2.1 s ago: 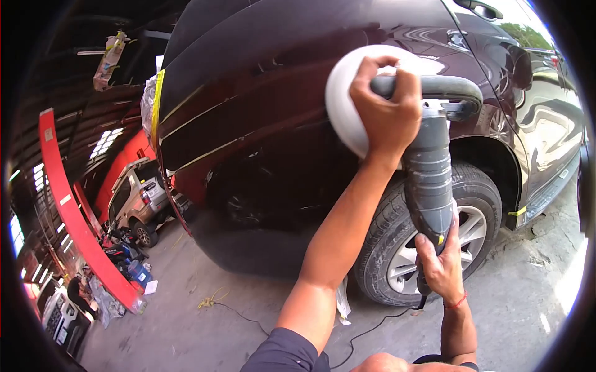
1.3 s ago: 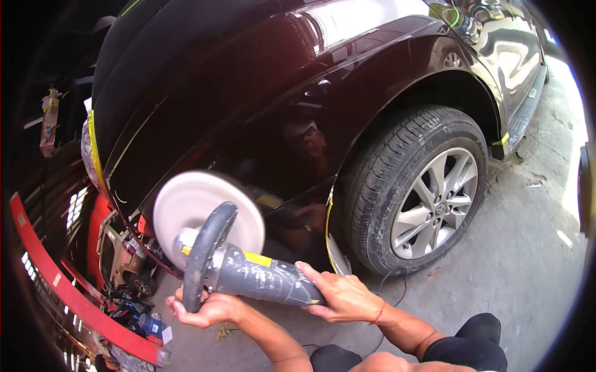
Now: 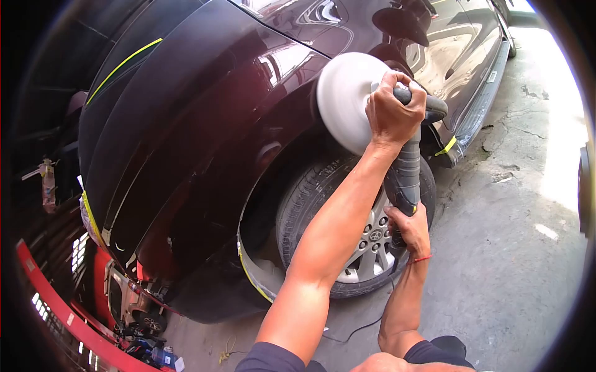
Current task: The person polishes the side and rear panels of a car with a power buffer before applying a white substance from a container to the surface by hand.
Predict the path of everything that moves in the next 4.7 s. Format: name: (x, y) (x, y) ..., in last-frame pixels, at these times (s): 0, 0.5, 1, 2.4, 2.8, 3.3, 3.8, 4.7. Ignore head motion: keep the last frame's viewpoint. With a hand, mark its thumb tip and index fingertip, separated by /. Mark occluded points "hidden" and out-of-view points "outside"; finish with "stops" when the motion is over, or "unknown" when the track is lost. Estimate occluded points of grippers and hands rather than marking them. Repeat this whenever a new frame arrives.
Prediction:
grey power buffer with white pad: (389, 126) (270, 196) (184, 286) (160, 303) (176, 306) (167, 301) (163, 280) (182, 244)
left hand: (411, 87)/(404, 85) (246, 210)/(239, 204) (157, 317)/(158, 310) (138, 329)/(138, 321) (150, 332)/(151, 326) (141, 327)/(143, 320) (125, 298)/(128, 293) (137, 245)/(141, 237)
right hand: (385, 209)/(393, 205) (328, 269)/(333, 245) (244, 323)/(242, 297) (210, 335)/(199, 308) (227, 347)/(221, 319) (218, 338)/(213, 310) (215, 331)/(210, 297) (230, 314)/(245, 279)

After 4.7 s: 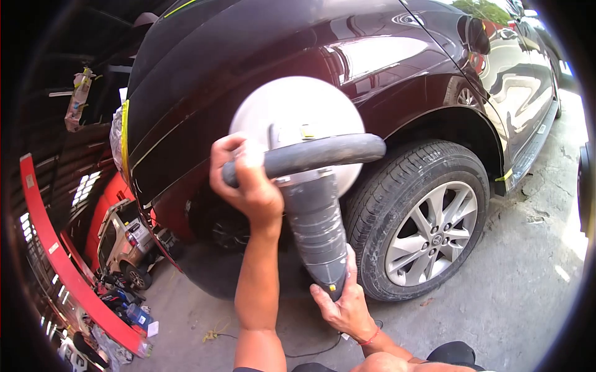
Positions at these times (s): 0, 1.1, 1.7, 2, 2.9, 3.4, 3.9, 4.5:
grey power buffer with white pad: (303, 172) (215, 211) (375, 105) (333, 133) (245, 254) (254, 254) (176, 275) (267, 285)
left hand: (236, 146)/(244, 139) (142, 218)/(147, 210) (313, 29)/(320, 38) (253, 75)/(259, 79) (202, 280)/(203, 270) (214, 283)/(212, 274) (141, 296)/(145, 291) (232, 318)/(231, 311)
right hand: (313, 289)/(351, 244) (274, 302)/(287, 251) (388, 218)/(413, 170) (351, 253)/(382, 195) (274, 335)/(290, 305) (284, 329)/(300, 301) (228, 319)/(226, 285) (289, 343)/(297, 326)

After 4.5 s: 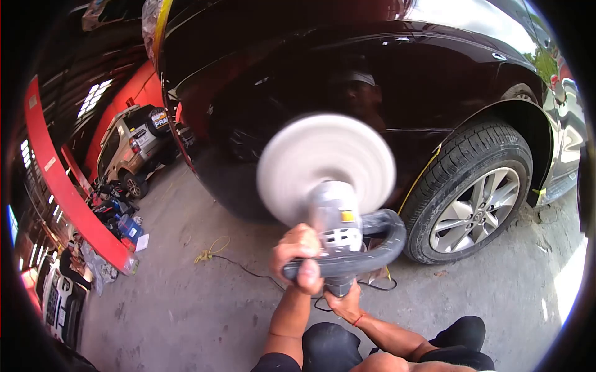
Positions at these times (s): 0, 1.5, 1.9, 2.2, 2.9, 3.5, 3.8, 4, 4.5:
grey power buffer with white pad: (333, 214) (327, 227) (254, 215) (328, 205) (262, 206) (251, 253) (253, 285) (253, 296) (274, 304)
left hand: (310, 263)/(304, 251) (299, 276)/(295, 264) (217, 263)/(217, 250) (310, 259)/(303, 246) (220, 259)/(223, 246) (222, 283)/(221, 274) (229, 293)/(231, 290) (230, 305)/(233, 301) (315, 352)/(324, 349)
right hand: (325, 290)/(337, 270) (322, 284)/(322, 277) (311, 278)/(315, 258) (324, 285)/(328, 274) (327, 274)/(329, 254) (313, 299)/(297, 288) (293, 297)/(269, 309) (289, 307)/(272, 317) (284, 324)/(288, 314)

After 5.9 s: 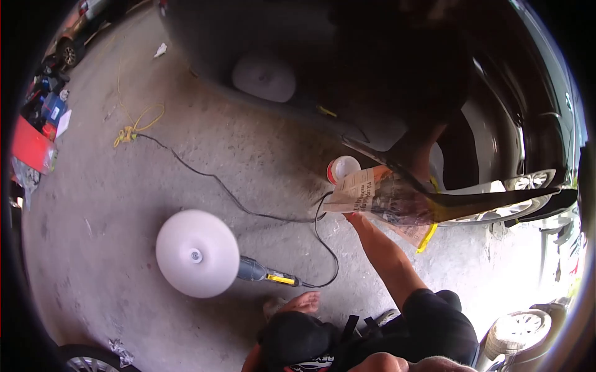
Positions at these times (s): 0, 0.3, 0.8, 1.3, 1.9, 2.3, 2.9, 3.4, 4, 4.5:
red and white tub of polishing compound: (344, 170) (306, 231) (418, 278) (439, 288) (441, 291) (442, 291) (446, 250) (425, 245) (425, 263) (415, 250)
left hand: (314, 308)/(318, 294) (304, 301)/(306, 291) (389, 250)/(388, 235) (421, 228)/(415, 218) (438, 209)/(419, 219) (429, 263)/(414, 242) (450, 225)/(453, 220) (456, 221)/(459, 213) (453, 243)/(446, 239) (447, 235)/(441, 243)
right hand: (328, 208)/(331, 202) (323, 258)/(320, 255) (420, 292)/(419, 289) (435, 304)/(429, 302) (436, 306)/(435, 303) (442, 303)/(441, 299) (469, 301)/(475, 293) (475, 288)/(495, 272) (434, 282)/(432, 270) (457, 293)/(463, 274)

